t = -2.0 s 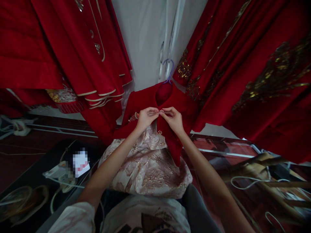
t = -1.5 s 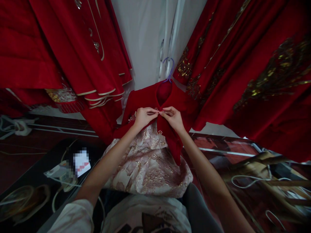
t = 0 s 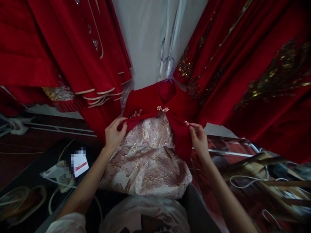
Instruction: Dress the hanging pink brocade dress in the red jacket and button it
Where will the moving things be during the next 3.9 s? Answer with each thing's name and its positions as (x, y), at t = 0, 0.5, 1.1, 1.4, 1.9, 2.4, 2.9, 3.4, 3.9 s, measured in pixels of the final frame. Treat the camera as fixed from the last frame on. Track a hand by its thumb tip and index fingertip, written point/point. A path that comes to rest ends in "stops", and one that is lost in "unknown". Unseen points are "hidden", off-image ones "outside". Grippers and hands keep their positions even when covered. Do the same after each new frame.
red jacket with gold clasps: (160, 110) (156, 120) (158, 116) (158, 118) (159, 118) (160, 117) (160, 118) (161, 119) (160, 122)
left hand: (125, 123)/(127, 118) (155, 144)/(159, 138) (140, 115)/(139, 113) (142, 113)/(142, 113) (143, 115)/(144, 113) (145, 117)/(144, 114) (143, 118)/(143, 116) (143, 117)/(143, 114) (141, 141)/(143, 135)
right hand: (191, 127)/(190, 125) (169, 118)/(170, 117) (151, 120)/(150, 112) (149, 120)/(144, 115) (147, 117)/(147, 115) (146, 115)/(147, 114) (146, 116)/(146, 114) (147, 116)/(146, 114) (160, 134)/(157, 133)

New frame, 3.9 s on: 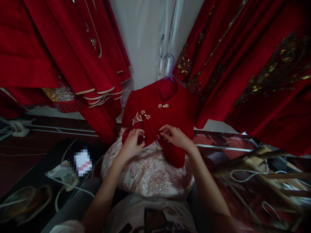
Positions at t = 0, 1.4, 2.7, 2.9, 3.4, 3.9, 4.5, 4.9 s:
left hand: (142, 139)/(145, 133) (145, 134)/(144, 131) (147, 133)/(145, 132) (148, 133)/(146, 133) (145, 115)/(146, 112) (154, 110)/(156, 108) (146, 115)/(145, 113) (148, 111)/(147, 112)
right hand: (162, 132)/(159, 130) (148, 131)/(149, 130) (176, 121)/(174, 120) (176, 121)/(174, 120) (178, 121)/(176, 120) (180, 121)/(178, 119) stops

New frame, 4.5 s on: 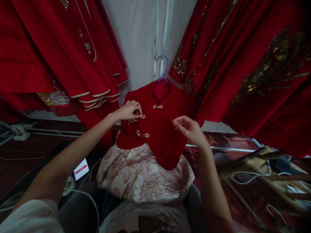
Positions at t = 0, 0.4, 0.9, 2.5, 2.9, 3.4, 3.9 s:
red jacket with gold clasps: (157, 122) (157, 120) (158, 121) (165, 100) (165, 99) (159, 106) (159, 106)
pink brocade dress: (144, 173) (144, 173) (144, 173) (144, 173) (144, 173) (149, 155) (148, 154)
left hand: (141, 117)/(141, 115) (144, 113)/(142, 115) (156, 110)/(158, 106) unknown
right hand: (175, 123)/(174, 122) (175, 123)/(174, 122) (176, 124)/(174, 122) (182, 88)/(188, 84) (191, 91)/(196, 95) (195, 91)/(194, 99) (198, 108)/(199, 111)

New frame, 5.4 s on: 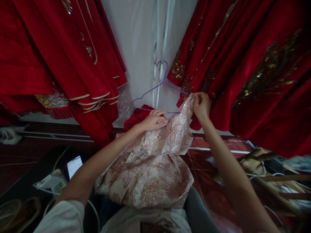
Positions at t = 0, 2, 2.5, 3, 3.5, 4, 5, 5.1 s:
red jacket with gold clasps: (138, 115) (138, 115) (145, 110) (122, 113) (134, 105) (139, 107) (147, 104) (148, 104)
right hand: (196, 96)/(193, 97) (187, 96)/(189, 100) (184, 96)/(187, 101) (188, 95)/(190, 98) (186, 94)/(190, 101) (163, 108)/(161, 111) unknown

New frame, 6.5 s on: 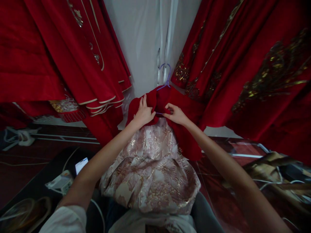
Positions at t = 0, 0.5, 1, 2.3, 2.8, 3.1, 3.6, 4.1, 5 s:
red jacket with gold clasps: (163, 110) (162, 108) (162, 113) (162, 111) (161, 111) (161, 113) (163, 113) (162, 124) (159, 122)
left hand: (155, 113)/(153, 114) (153, 118)/(151, 115) (160, 118)/(157, 115) (160, 119)/(161, 119) (151, 125)/(154, 116) (140, 130)/(141, 122) (132, 116)/(131, 115) (154, 143)/(155, 143) (158, 143)/(158, 141)
right hand: (164, 115)/(167, 112) (172, 118)/(176, 114) (162, 120)/(167, 116) (163, 118)/(164, 114) (170, 134)/(169, 119) (177, 131)/(178, 129) (195, 122)/(192, 124) (181, 138)/(181, 139) (167, 127)/(169, 125)

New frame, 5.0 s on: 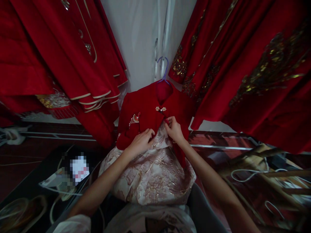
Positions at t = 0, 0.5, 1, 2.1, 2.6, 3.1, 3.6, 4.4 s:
left hand: (156, 138)/(156, 136) (154, 142)/(156, 137) (139, 117)/(136, 114) (144, 116)/(142, 114) (143, 116)/(142, 114) (137, 143)/(137, 136) (115, 144)/(117, 138) (147, 157)/(148, 153)
right hand: (165, 122)/(167, 121) (148, 123)/(148, 119) (148, 122)/(149, 117) (147, 115)/(145, 114) (146, 114)/(144, 113) (158, 130)/(156, 130) (155, 137)/(156, 132) (151, 135)/(152, 133)

